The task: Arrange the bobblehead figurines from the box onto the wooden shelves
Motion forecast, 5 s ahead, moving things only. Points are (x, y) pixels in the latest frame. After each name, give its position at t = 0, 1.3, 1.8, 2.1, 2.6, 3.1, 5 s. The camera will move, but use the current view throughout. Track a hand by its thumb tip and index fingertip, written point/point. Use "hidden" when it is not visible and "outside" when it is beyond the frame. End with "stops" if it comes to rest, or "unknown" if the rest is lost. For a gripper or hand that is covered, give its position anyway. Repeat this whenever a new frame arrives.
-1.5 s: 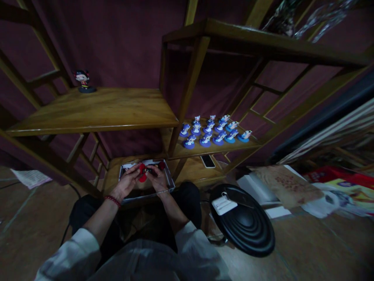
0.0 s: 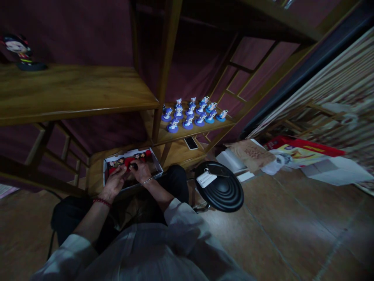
bobblehead figurine with red base: (130, 165) (127, 165) (128, 165) (128, 165) (127, 165) (129, 167) (122, 169)

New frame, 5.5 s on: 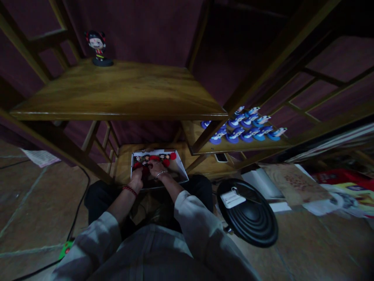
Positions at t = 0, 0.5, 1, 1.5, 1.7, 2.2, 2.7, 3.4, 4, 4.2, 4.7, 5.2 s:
bobblehead figurine with red base: (147, 168) (147, 168) (147, 165) (151, 165) (151, 166) (154, 165) (155, 165) (157, 165) stops
left hand: (143, 168)/(144, 166) (144, 167)/(144, 164) (145, 166)/(146, 167) (146, 166)/(147, 163) (145, 166)/(146, 163) (147, 166)/(148, 162) (148, 166)/(148, 161) (152, 165)/(152, 159) (153, 164)/(153, 158) (153, 164)/(153, 159) stops
right hand: (150, 167)/(147, 165) (151, 165)/(147, 163) (147, 164)/(146, 162) (154, 160)/(154, 157) (155, 163)/(156, 160) (157, 167)/(158, 161) (157, 167)/(158, 163) (159, 169)/(161, 163) (159, 167)/(160, 162) stops

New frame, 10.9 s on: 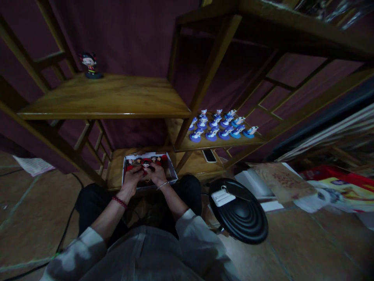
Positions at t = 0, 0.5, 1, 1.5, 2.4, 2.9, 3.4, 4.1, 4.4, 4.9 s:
bobblehead figurine with red base: (146, 168) (143, 163) (142, 163) (138, 161) (102, 83) (107, 60) (110, 60) (113, 66) (113, 67) (111, 71)
left hand: (144, 171)/(143, 166) (141, 168)/(140, 164) (142, 168)/(141, 161) (137, 171)/(136, 159) (110, 111)/(107, 105) (94, 79)/(96, 81) unknown
right hand: (145, 168)/(144, 165) (143, 170)/(144, 163) (143, 170)/(142, 163) (140, 170)/(140, 157) (114, 116)/(116, 87) (111, 83)/(116, 66) (111, 78)/(118, 65) (115, 85)/(118, 71) (114, 86)/(118, 73) (113, 88)/(116, 70)

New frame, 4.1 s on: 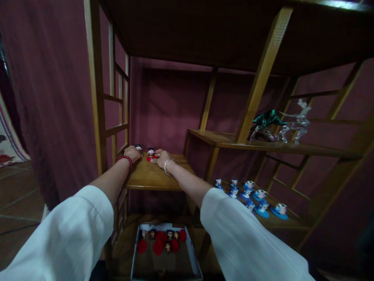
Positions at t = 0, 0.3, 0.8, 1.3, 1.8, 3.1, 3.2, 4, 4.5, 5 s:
left hand: (141, 157)/(136, 157) (142, 159)/(137, 158) (141, 164)/(137, 163) (142, 164)/(138, 162) (141, 163)/(138, 162) (142, 162)/(139, 161) (142, 163)/(138, 162) (144, 178)/(151, 172) (148, 207)/(158, 197) (150, 224)/(158, 218)
right hand: (150, 163)/(153, 155) (149, 164)/(152, 156) (148, 165)/(152, 154) (149, 166)/(150, 157) (149, 164)/(152, 157) (151, 164)/(154, 158) (152, 164)/(154, 158) (153, 173)/(150, 166) (157, 198)/(147, 195) (154, 215)/(147, 212)

